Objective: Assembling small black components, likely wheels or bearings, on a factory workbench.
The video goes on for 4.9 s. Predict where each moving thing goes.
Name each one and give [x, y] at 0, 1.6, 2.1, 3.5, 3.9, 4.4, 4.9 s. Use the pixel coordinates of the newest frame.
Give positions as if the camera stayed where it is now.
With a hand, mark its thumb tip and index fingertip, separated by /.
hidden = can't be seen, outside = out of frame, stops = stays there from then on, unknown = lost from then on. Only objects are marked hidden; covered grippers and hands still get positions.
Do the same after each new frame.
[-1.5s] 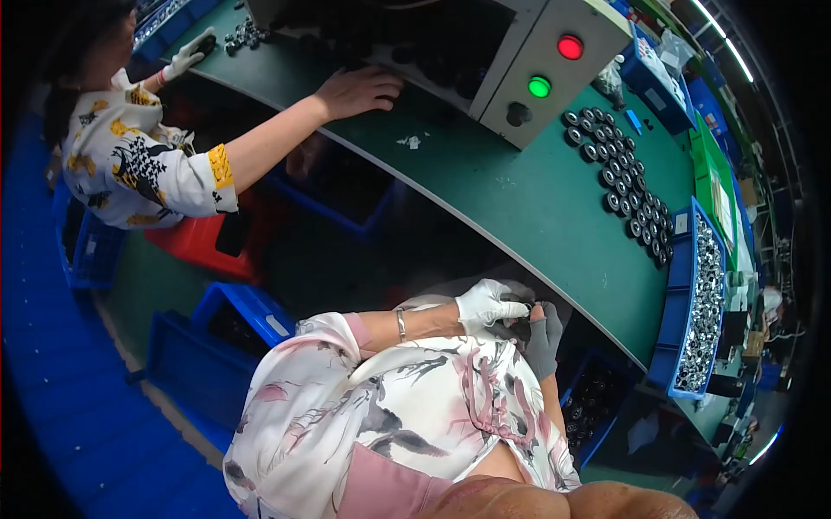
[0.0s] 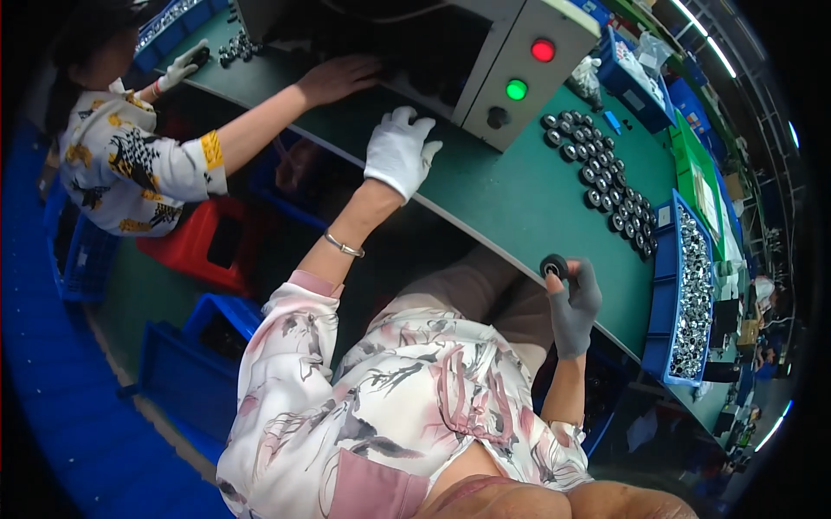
black rubber tire: [553, 267] [534, 246] [543, 263] [572, 271] [580, 279] [584, 280] [582, 273]
chrome wheel hub: [552, 270] [531, 249] [543, 261] [570, 272] [576, 276] [583, 280] [582, 273]
left hand: [437, 146]/[433, 127] [529, 254]/[529, 236] [532, 269]/[543, 247] [572, 271]/[572, 268] [582, 286]/[584, 269] [586, 276]/[583, 273] [583, 251]/[589, 278]
right hand: [549, 277]/[558, 276] [542, 255]/[538, 249] [550, 275]/[555, 265] [562, 284]/[585, 258] [574, 283]/[591, 263] stops

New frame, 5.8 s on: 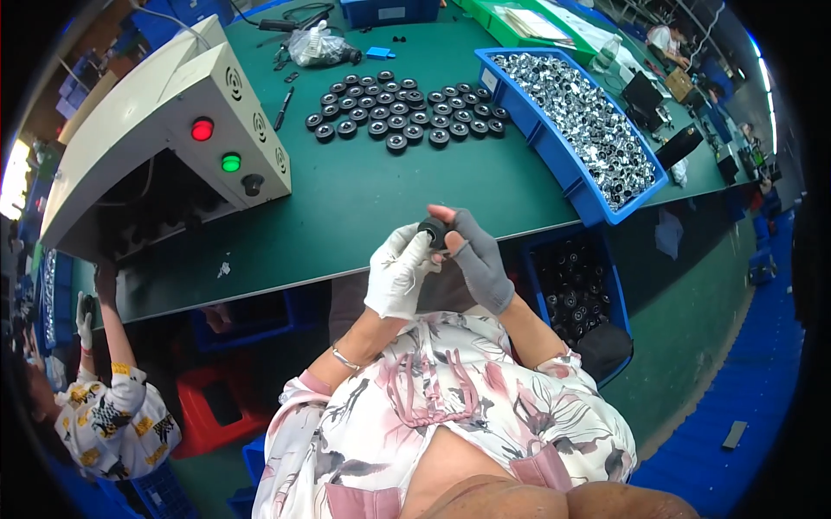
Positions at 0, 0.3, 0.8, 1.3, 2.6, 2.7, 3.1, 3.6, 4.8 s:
black rubber tire: [432, 234] [434, 235] [432, 234] [432, 234] [409, 218] [407, 215] [408, 214] [410, 216] [422, 228]
chrome wheel hub: [430, 235] hidden hidden hidden hidden hidden [410, 217] [406, 218] hidden
left hand: [420, 233]/[429, 224] [428, 239]/[430, 228] [438, 244]/[423, 216] [429, 246]/[426, 200] [416, 228]/[389, 195] [408, 227]/[385, 191] [410, 224]/[389, 188] [401, 221]/[393, 198] [422, 228]/[419, 218]
right hand: [446, 236]/[429, 221] [445, 228]/[438, 232] [444, 230]/[441, 227] [441, 233]/[437, 229] [423, 212]/[415, 213] [421, 211]/[412, 211] [417, 201]/[411, 209] [424, 216]/[403, 200] [433, 239]/[418, 208]

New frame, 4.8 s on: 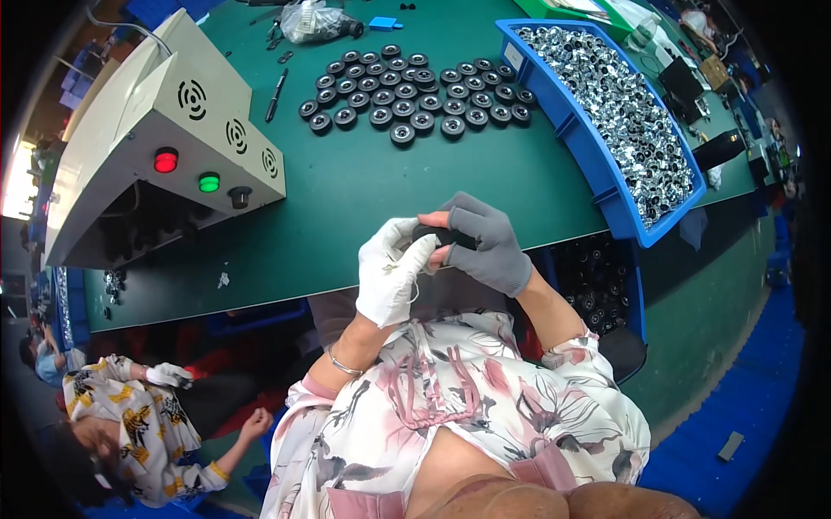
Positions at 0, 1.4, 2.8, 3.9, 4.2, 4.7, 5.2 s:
black rubber tire: [430, 239] [430, 247] [429, 237] [442, 287] [458, 291] [512, 293] [530, 303]
chrome wheel hub: hidden [425, 247] [426, 235] [445, 290] [458, 291] [511, 297] [515, 290]
left hand: [431, 239]/[427, 225] [417, 244]/[424, 227] [413, 225]/[436, 221] [434, 283]/[458, 274] [454, 293]/[475, 278] [505, 285]/[518, 286] [535, 321]/[533, 291]
right hand: [441, 253]/[425, 218] [435, 265]/[424, 231] [433, 253]/[421, 220] [440, 306]/[440, 274] [452, 305]/[455, 276] [540, 296]/[517, 263] [540, 314]/[539, 298]

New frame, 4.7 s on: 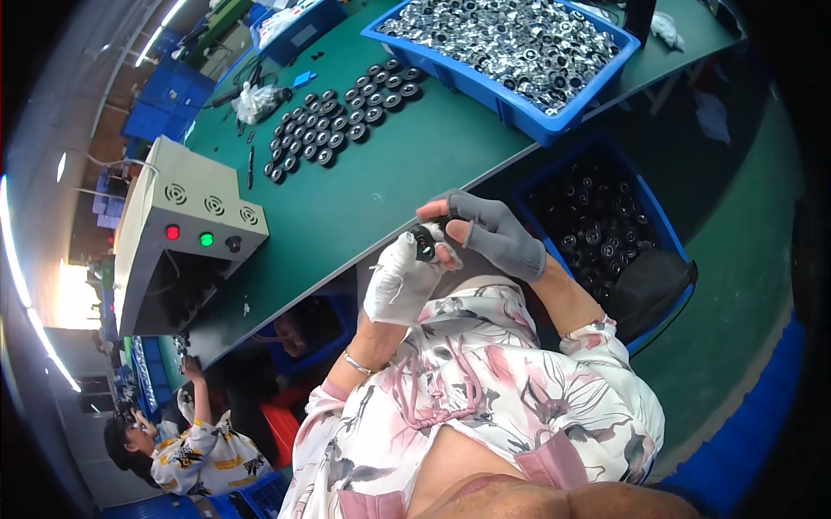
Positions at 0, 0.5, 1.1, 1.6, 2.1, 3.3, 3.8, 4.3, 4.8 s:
black rubber tire: [423, 243] [457, 248] [442, 231] [449, 228] [458, 210] [361, 158] [367, 149] [372, 148] [373, 144]
chrome wheel hub: [425, 247] [432, 240] [440, 233] [447, 229] [458, 210] hidden hidden hidden hidden
left hand: [403, 237]/[436, 236] [475, 265]/[467, 236] [462, 240]/[443, 207] [453, 245]/[443, 208] [454, 228]/[448, 187] [371, 165]/[360, 158] [374, 155]/[371, 147] [377, 151]/[371, 148] [376, 144]/[371, 141]
right hand: [449, 236]/[424, 215] [473, 255]/[456, 239] [456, 227]/[455, 233] [450, 244]/[450, 210] [451, 229]/[462, 200] [377, 159]/[375, 149] [376, 150]/[376, 142] [380, 147]/[384, 141] [382, 143]/[385, 138]

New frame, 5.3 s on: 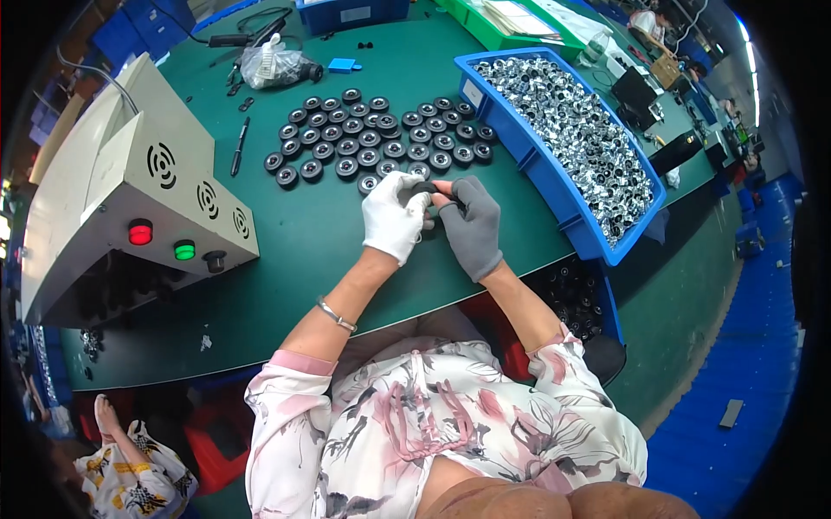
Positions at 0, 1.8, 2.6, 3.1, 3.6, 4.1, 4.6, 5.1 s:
black rubber tire: [419, 192] [425, 194] [437, 201] [436, 199] [446, 214] [453, 233] [439, 218] [441, 214]
chrome wheel hub: hidden hidden hidden [436, 200] [444, 218] [450, 236] [446, 225] [441, 214]
left hand: [426, 195]/[425, 182] [425, 197]/[428, 181] [427, 196]/[436, 187] [441, 206]/[439, 191] [457, 230]/[454, 201] [456, 243]/[455, 222] [438, 222]/[435, 208] [420, 201]/[435, 201]
right hand: [439, 197]/[438, 188] [436, 206]/[438, 190] [433, 214]/[440, 204] [447, 205]/[441, 201] [461, 224]/[457, 219] [461, 243]/[462, 237] [438, 237]/[446, 216] [450, 217]/[442, 209]

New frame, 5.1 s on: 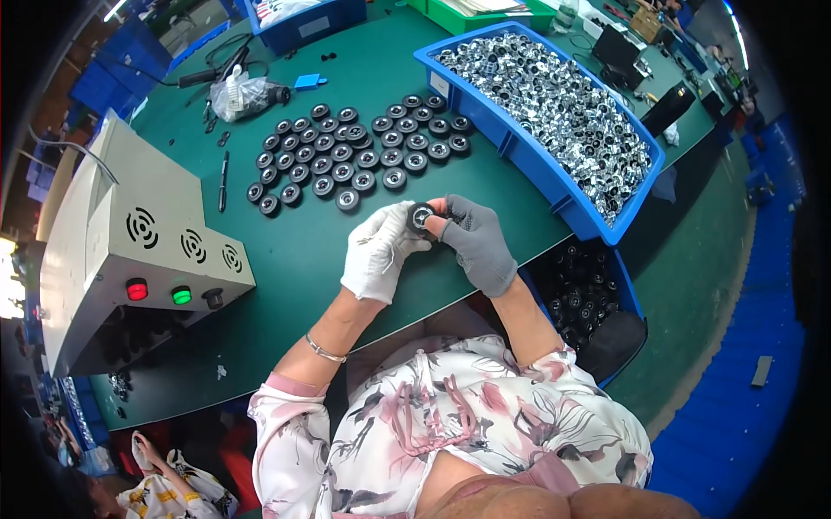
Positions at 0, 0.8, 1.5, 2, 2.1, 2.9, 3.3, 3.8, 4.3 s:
black rubber tire: [422, 218] [425, 223] [420, 221] [423, 223] [425, 222] [412, 223] [420, 237] [414, 219] [424, 219]
chrome wheel hub: [422, 218] [427, 222] [445, 204] [444, 208] [444, 209] [444, 209] [442, 211] [441, 220] [433, 220]
left hand: [398, 209]/[415, 205] [408, 218]/[415, 208] [396, 209]/[416, 207] [395, 213]/[416, 207] [391, 212]/[416, 207] [410, 234]/[403, 211] [413, 255]/[418, 239] [421, 234]/[409, 213] [418, 223]/[433, 219]
right hand: [430, 220]/[423, 213] [424, 231]/[426, 202] [453, 200]/[441, 198] [450, 206]/[439, 202] [453, 203]/[438, 204] [452, 205]/[438, 204] [450, 208]/[436, 204] [446, 223]/[441, 203] [434, 229]/[438, 209]

